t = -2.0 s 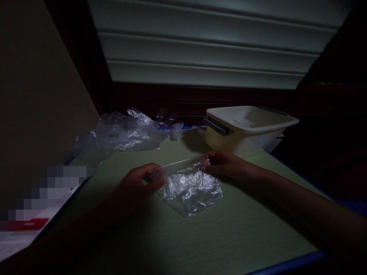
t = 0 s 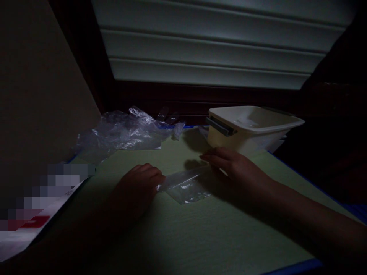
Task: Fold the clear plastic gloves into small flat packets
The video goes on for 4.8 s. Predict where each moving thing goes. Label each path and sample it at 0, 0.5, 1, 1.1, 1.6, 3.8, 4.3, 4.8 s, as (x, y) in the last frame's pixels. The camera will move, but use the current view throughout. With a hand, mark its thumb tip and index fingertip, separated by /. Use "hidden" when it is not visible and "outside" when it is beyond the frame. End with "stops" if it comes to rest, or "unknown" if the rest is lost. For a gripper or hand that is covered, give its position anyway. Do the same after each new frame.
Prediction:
clear plastic glove: (185, 185) (180, 183) (180, 182) (181, 181) (183, 178) (183, 179) (184, 184) (177, 187)
left hand: (151, 183)/(162, 187) (156, 180)/(167, 174) (160, 185)/(169, 180) (165, 186)/(170, 180) (170, 194)/(174, 179) (168, 174)/(164, 174) (160, 183)/(165, 186) (159, 186)/(163, 195)
right hand: (211, 168)/(197, 161) (195, 198)/(187, 184) (194, 201)/(187, 183) (193, 201)/(186, 182) (195, 209)/(188, 175) (200, 176)/(202, 173) (204, 178)/(203, 180) (192, 221)/(179, 183)

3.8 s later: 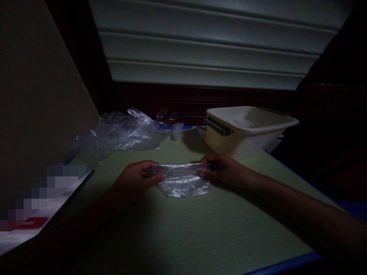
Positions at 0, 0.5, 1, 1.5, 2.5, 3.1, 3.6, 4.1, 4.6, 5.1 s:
clear plastic glove: (182, 179) (182, 184) (175, 187) (176, 185) (181, 178) (182, 182) (181, 183) (182, 181) (182, 179) (180, 182)
left hand: (166, 174)/(162, 174) (159, 183)/(164, 186) (158, 185)/(162, 194) (164, 194)/(173, 194) (177, 211)/(178, 207) (184, 218)/(181, 210) (184, 220)/(181, 209) (183, 216)/(183, 209) stops
right hand: (198, 176)/(200, 173) (202, 177)/(201, 179) (190, 220)/(177, 183) (191, 235)/(179, 187) (192, 203)/(187, 178) (191, 203)/(180, 177) (193, 184)/(188, 164) (194, 177)/(194, 157) (192, 229)/(173, 193) (193, 192)/(181, 171)

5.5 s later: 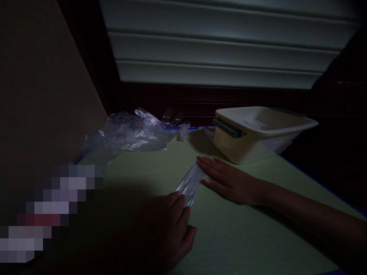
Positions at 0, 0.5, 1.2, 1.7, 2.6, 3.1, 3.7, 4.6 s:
left hand: (198, 223)/(191, 212) (197, 220)/(192, 214) (169, 199)/(184, 199) (178, 197)/(186, 199) (183, 192)/(180, 204) (183, 195)/(183, 199) (188, 196)/(189, 199) (177, 201)/(189, 190)
right hand: (203, 185)/(197, 164) (201, 197)/(194, 194) (203, 202)/(196, 199) (204, 192)/(199, 198) (198, 200)/(197, 189) (197, 200)/(196, 199) (200, 201)/(189, 199) (205, 194)/(196, 198)

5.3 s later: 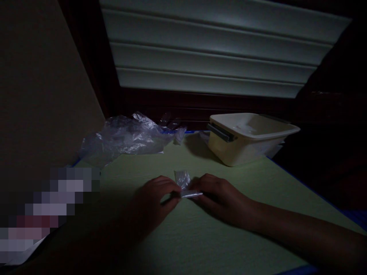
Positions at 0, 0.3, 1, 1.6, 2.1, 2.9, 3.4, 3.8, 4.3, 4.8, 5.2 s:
clear plastic glove: (186, 188) (187, 189) (188, 195) (179, 200) (181, 197) (183, 211) (186, 190) (184, 190) (207, 159) (261, 107) (244, 126)
left hand: (176, 196)/(182, 194) (175, 197)/(181, 196) (178, 193)/(178, 197) (172, 187)/(174, 189) (174, 192)/(170, 200) (180, 195)/(179, 191) (181, 196)/(177, 200) (179, 193)/(174, 199) (168, 189)/(170, 180) (164, 191)/(170, 180) (162, 192)/(172, 180)
right hand: (193, 197)/(186, 200) (193, 196)/(188, 202) (193, 199)/(189, 192) (191, 212)/(181, 206) (192, 207)/(185, 204) (191, 212)/(190, 212) (193, 193)/(198, 197) (192, 192)/(191, 186) (220, 155)/(218, 156) (259, 105)/(258, 107) (242, 121)/(241, 119)

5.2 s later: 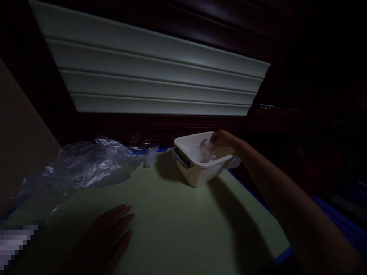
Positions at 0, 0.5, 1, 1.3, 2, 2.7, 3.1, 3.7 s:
clear plastic glove: hidden hidden hidden hidden (124, 157) (127, 151) (124, 172) (142, 200)
left hand: (124, 234)/(136, 217) (126, 232)/(136, 218) (121, 220)/(124, 215) (126, 214)/(124, 210) (137, 165)/(135, 159) (133, 140)/(132, 137) (128, 150)/(128, 154) (143, 172)/(147, 174)
right hand: (206, 141)/(206, 138) (196, 134)/(197, 128) (137, 205)/(136, 193) unknown

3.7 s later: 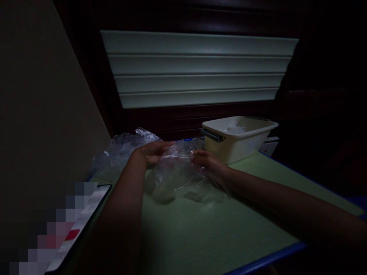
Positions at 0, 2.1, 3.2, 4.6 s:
clear plastic glove: (181, 172) (191, 188) (190, 208) (185, 206)
left hand: (180, 147)/(182, 151) (172, 161)/(170, 160) unknown
right hand: (187, 155)/(184, 153) (193, 143)/(191, 156) (174, 193)/(173, 168) (189, 181)/(188, 169)

